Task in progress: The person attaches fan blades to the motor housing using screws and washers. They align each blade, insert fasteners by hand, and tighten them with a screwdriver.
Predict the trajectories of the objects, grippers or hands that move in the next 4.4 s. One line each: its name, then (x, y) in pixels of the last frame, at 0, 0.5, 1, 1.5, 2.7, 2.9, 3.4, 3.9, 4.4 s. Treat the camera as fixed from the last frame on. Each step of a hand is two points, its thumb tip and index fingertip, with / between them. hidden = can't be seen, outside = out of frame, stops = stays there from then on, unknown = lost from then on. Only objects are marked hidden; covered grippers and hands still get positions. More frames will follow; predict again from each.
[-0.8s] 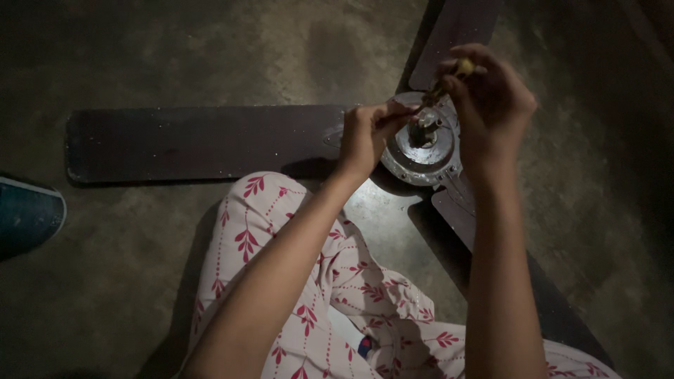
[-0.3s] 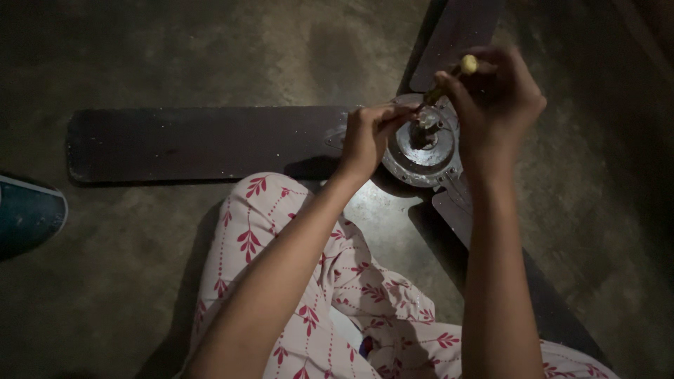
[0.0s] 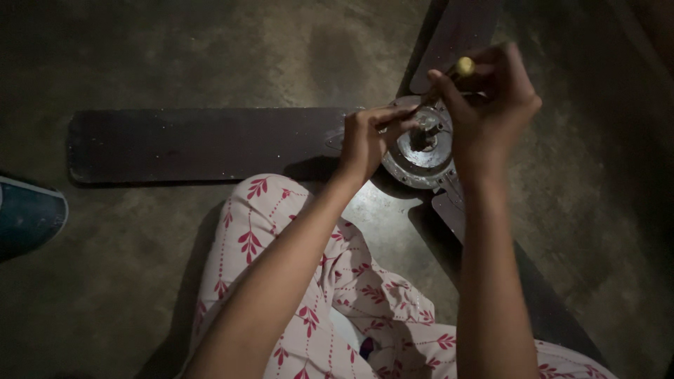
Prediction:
yellow-handled screwdriver: (439, 88) (437, 91) (423, 82) (430, 86) (430, 93) (431, 92) (427, 91) (430, 93) (426, 89)
dark brown fan blade: (218, 144) (218, 144) (218, 144) (218, 144) (210, 138) (208, 136) (208, 137) (206, 136) (203, 130)
left hand: (410, 124)/(412, 109) (407, 117)/(409, 110) (406, 119)/(402, 107) (407, 119)/(412, 106) (369, 154)/(376, 128) (368, 153)/(377, 128) (368, 154)/(374, 129) (372, 154)/(376, 128) (374, 151)/(377, 126)
right hand: (440, 69)/(462, 64) (443, 81)/(452, 54) (440, 72)/(440, 45) (442, 72)/(449, 51) (451, 82)/(474, 51) (456, 80)/(480, 49) (449, 82)/(474, 48) (452, 82)/(475, 50) (449, 78)/(469, 46)

